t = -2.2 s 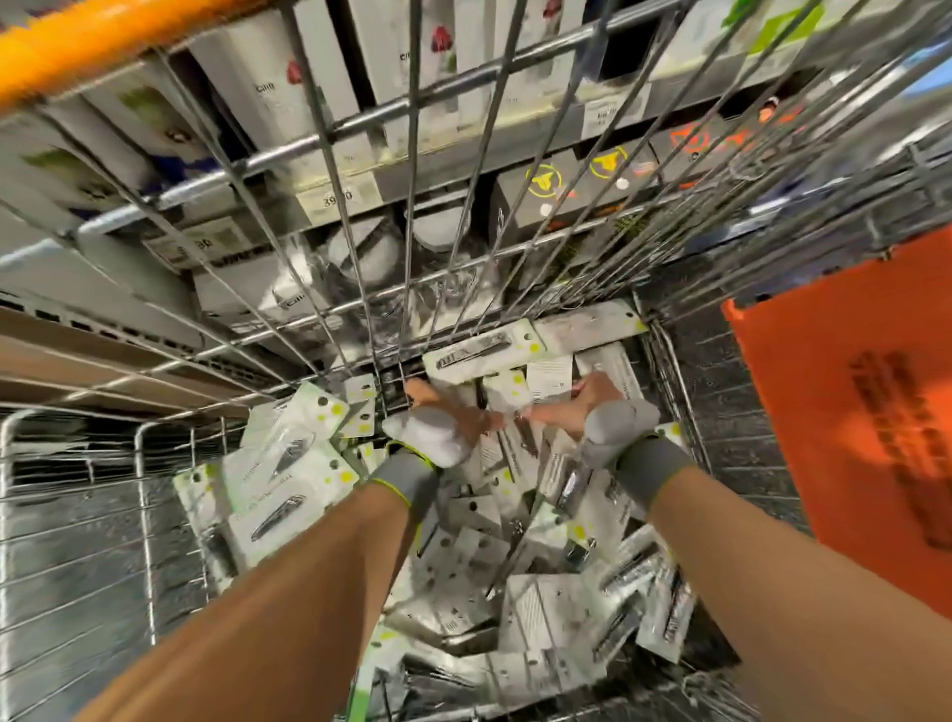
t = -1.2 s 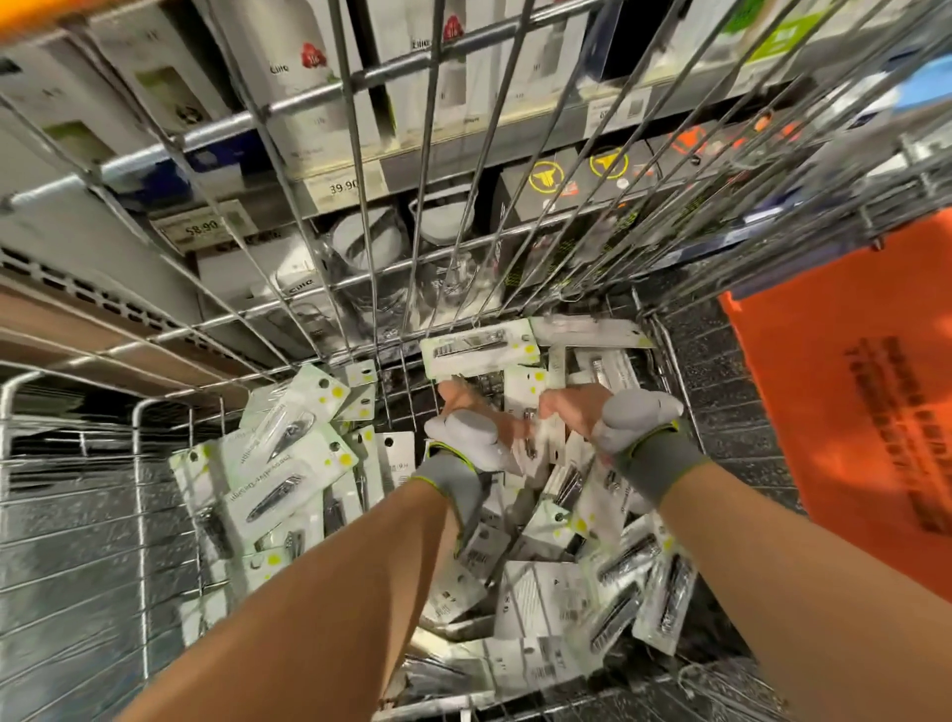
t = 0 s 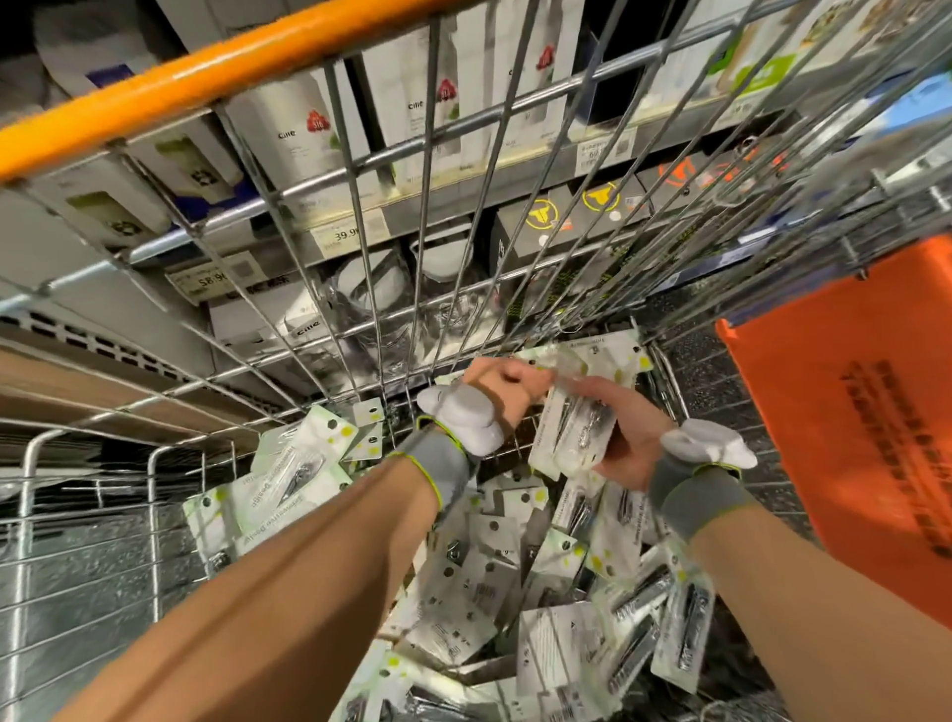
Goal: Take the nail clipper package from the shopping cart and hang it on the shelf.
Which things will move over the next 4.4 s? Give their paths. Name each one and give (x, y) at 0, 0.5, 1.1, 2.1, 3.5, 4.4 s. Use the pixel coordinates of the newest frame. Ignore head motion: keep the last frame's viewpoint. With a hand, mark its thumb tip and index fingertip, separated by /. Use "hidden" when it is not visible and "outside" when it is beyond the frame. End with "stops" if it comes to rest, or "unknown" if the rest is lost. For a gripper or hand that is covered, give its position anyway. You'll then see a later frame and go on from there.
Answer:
bunch of nail clipper packages: (574, 426) (576, 404) (598, 395) hidden hidden hidden
left hand: (547, 369)/(540, 373) (509, 391)/(487, 367) (520, 414)/(515, 395) unknown
right hand: (556, 382)/(548, 386) (563, 363)/(554, 363) (581, 356)/(572, 359) unknown

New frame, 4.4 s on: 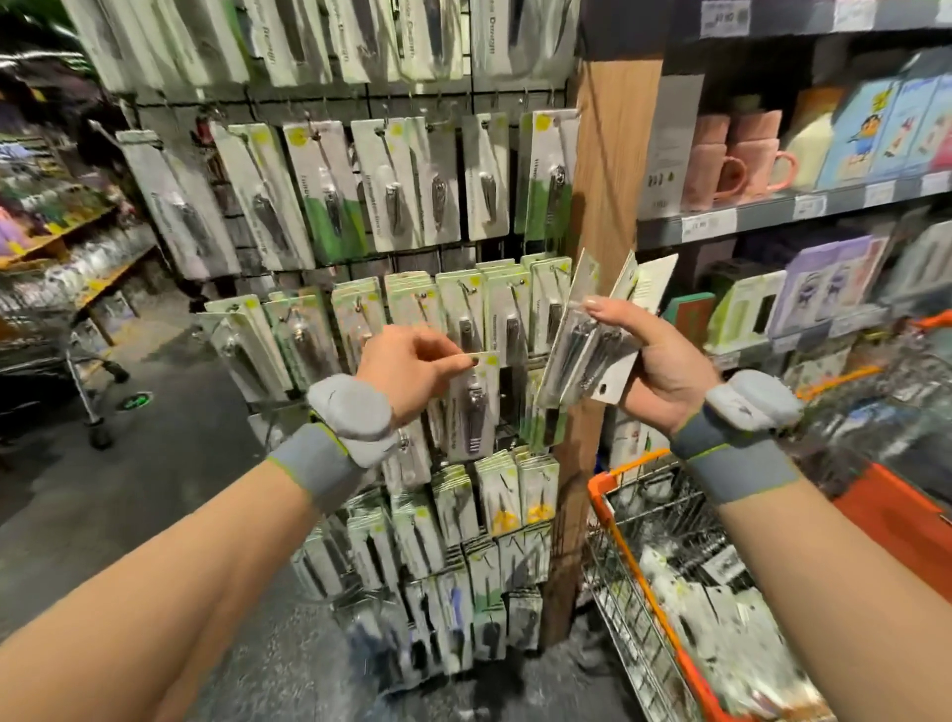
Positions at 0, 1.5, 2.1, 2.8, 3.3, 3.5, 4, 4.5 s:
nail clipper package: (473, 406) (404, 346) hidden hidden hidden hidden hidden hidden
nail clipper package: hidden hidden (513, 360) (465, 284) (444, 182) (448, 146) (482, 41) outside
bunch of nail clipper packages: (602, 335) (565, 346) (566, 339) (593, 242) (647, 75) (666, 36) outside outside
left hand: (470, 357)/(468, 366) (461, 376)/(459, 371) (509, 293)/(509, 301) (451, 195)/(459, 185) (431, 48)/(435, 40) (438, 10)/outside outside outside
right hand: (581, 306)/(581, 306) (548, 326)/(544, 322) (524, 311)/(518, 317) (553, 216)/(550, 216) (601, 42)/(588, 44) outside/(604, 3) outside outside

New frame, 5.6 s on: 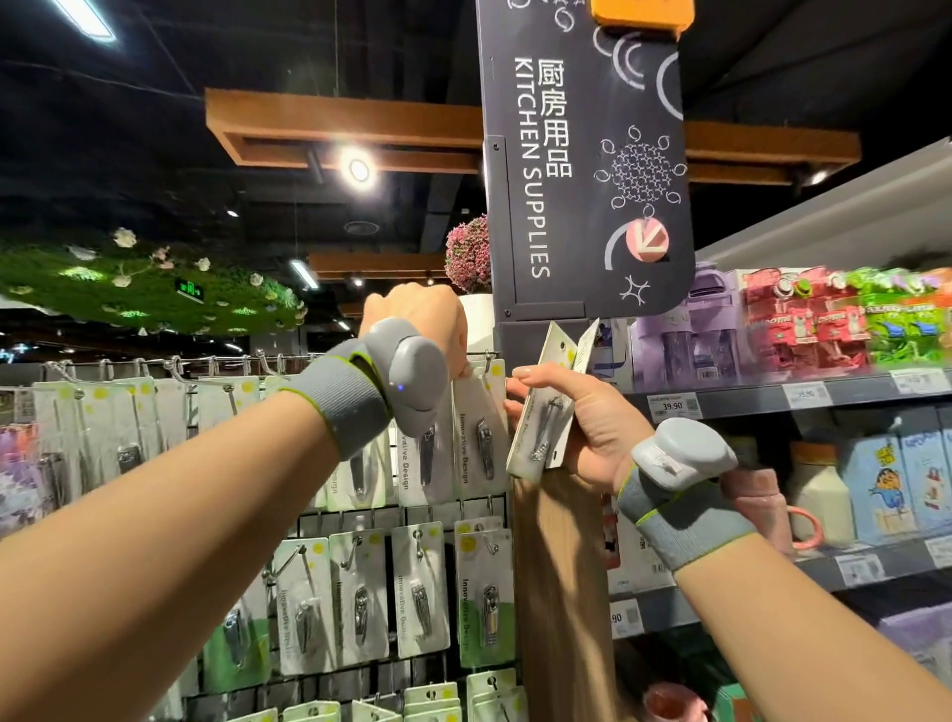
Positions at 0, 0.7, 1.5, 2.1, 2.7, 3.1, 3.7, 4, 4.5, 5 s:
nail clipper package: (480, 432) (467, 458) stops
nail clipper package: hidden (547, 417) (508, 394) (324, 356) (132, 372) (185, 401) (242, 424) (285, 409) (305, 435) (313, 439)
nail clipper package: hidden hidden hidden (451, 393) (143, 391) (200, 408) (302, 385) (337, 373) (326, 370) (327, 376)
nail clipper package: hidden hidden hidden (524, 334) (189, 302) (231, 309) (338, 297) (374, 284) (369, 286) (371, 294)
bunch of nail clipper packages: (549, 405) (590, 354) (578, 384) hidden hidden hidden hidden hidden hidden hidden
left hand: (466, 352)/(463, 347) (556, 381)/(543, 377) (487, 385)/(483, 382) (284, 360)/(284, 313) (55, 339)/(71, 337) (122, 339)/(130, 317) (195, 357)/(199, 347) (246, 341)/(255, 335) (266, 352)/(259, 352) (281, 343)/(288, 343)
right hand: (506, 383)/(505, 380) (531, 347)/(526, 355) (517, 361)/(495, 340) (441, 357)/(426, 336) (131, 348)/(90, 352) (174, 369)/(148, 372) (277, 351)/(260, 342) (300, 336)/(291, 316) (296, 335)/(288, 314) (302, 342)/(295, 323)

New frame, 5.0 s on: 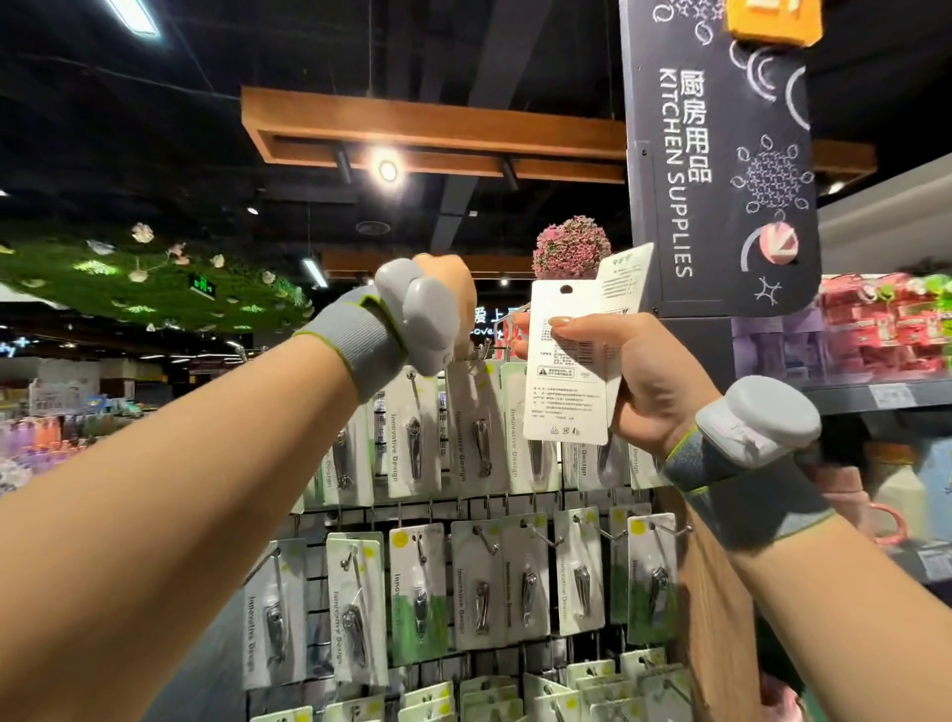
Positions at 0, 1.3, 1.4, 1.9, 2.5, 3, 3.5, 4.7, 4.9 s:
nail clipper package: (567, 362) (487, 385) (475, 396) (367, 495) (210, 655) (229, 653) (246, 633) (270, 623) (270, 623)
nail clipper package: (623, 286) (585, 331) (570, 334) (469, 418) (321, 552) (292, 553) (276, 547) (443, 451) (468, 425)
left hand: (468, 334)/(474, 333) (462, 339)/(472, 335) (445, 336)/(445, 311) (352, 413)/(349, 398) (212, 577)/(209, 560) (237, 579)/(227, 570) (257, 563)/(257, 553) (364, 442)/(365, 460) (394, 408)/(397, 396)
right hand: (546, 330)/(532, 313) (501, 337)/(519, 316) (486, 345)/(510, 323) (388, 441)/(409, 415) (256, 599)/(245, 580) (250, 608)/(240, 603) (243, 612)/(233, 600) (495, 481)/(507, 430) (508, 445)/(532, 390)

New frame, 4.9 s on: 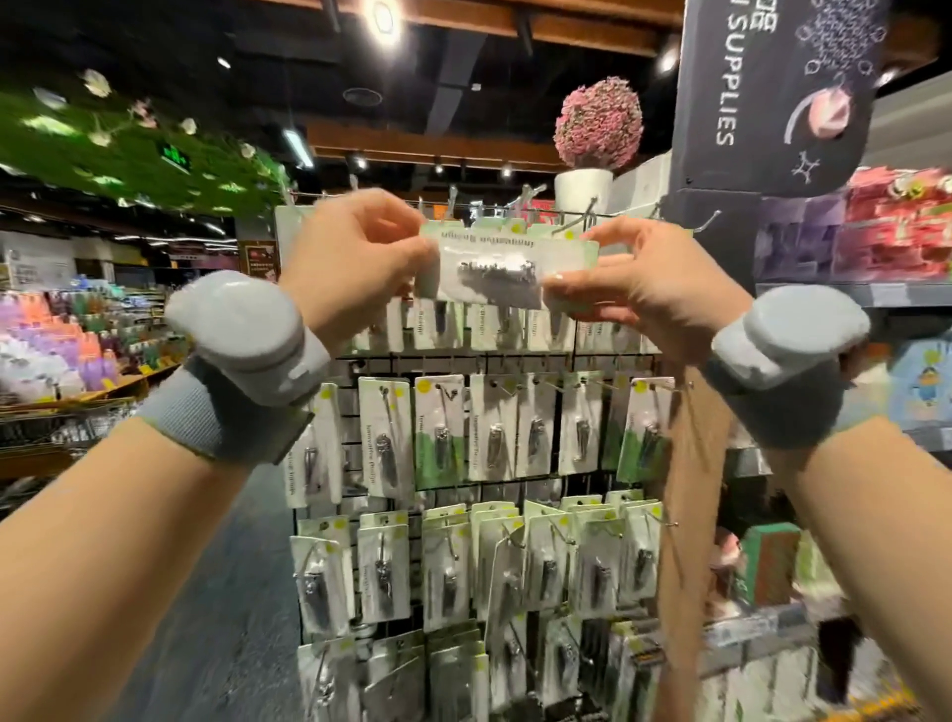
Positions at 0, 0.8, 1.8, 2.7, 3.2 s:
nail clipper package: (503, 268) (539, 413) (653, 432) (625, 440) (603, 437)
left hand: (430, 248)/(433, 235) (523, 354)/(518, 343) (635, 341)/(635, 344) (614, 374)/(620, 377) (599, 358)/(607, 363)
right hand: (544, 285)/(566, 239) (520, 365)/(531, 332) (661, 394)/(664, 384) (627, 396)/(634, 380) (620, 375)/(617, 371)

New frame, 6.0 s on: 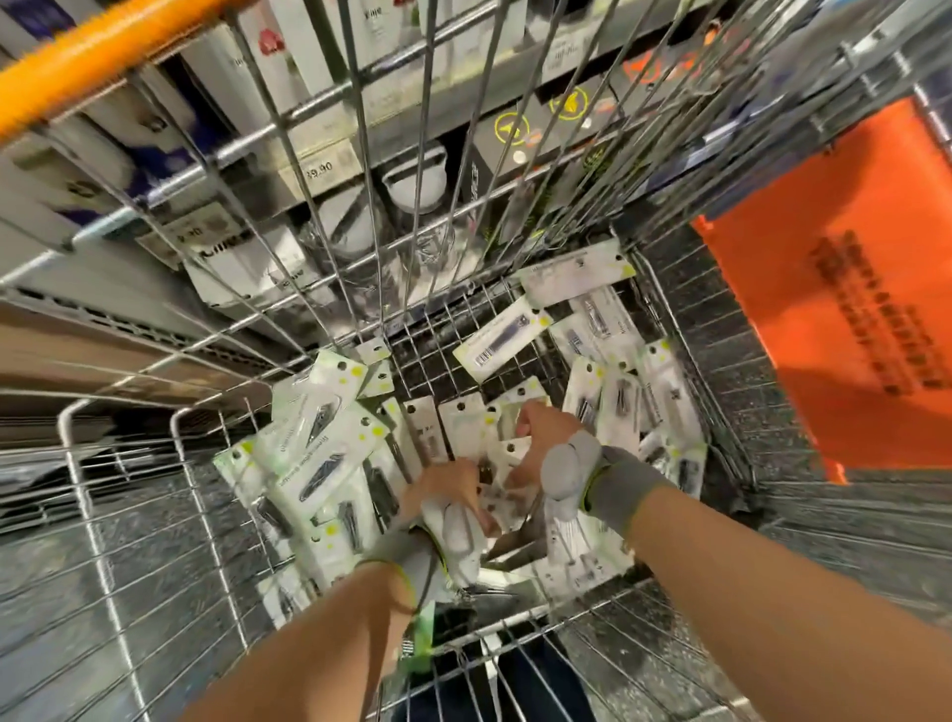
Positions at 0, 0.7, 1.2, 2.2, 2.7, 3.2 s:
stack of white nail clipper packages: (494, 454) (490, 470) (485, 467) (490, 433) (497, 390) (512, 382)
left hand: (494, 515)/(469, 476) (485, 450)/(463, 420) (486, 460)/(471, 444) (490, 421)/(485, 405) (504, 367)/(507, 359) (509, 340)/(506, 337)
right hand: (522, 442)/(523, 438) (507, 460)/(514, 418) (518, 474)/(516, 424) (500, 372)/(505, 366) (495, 334)/(453, 365) (521, 323)/(485, 333)

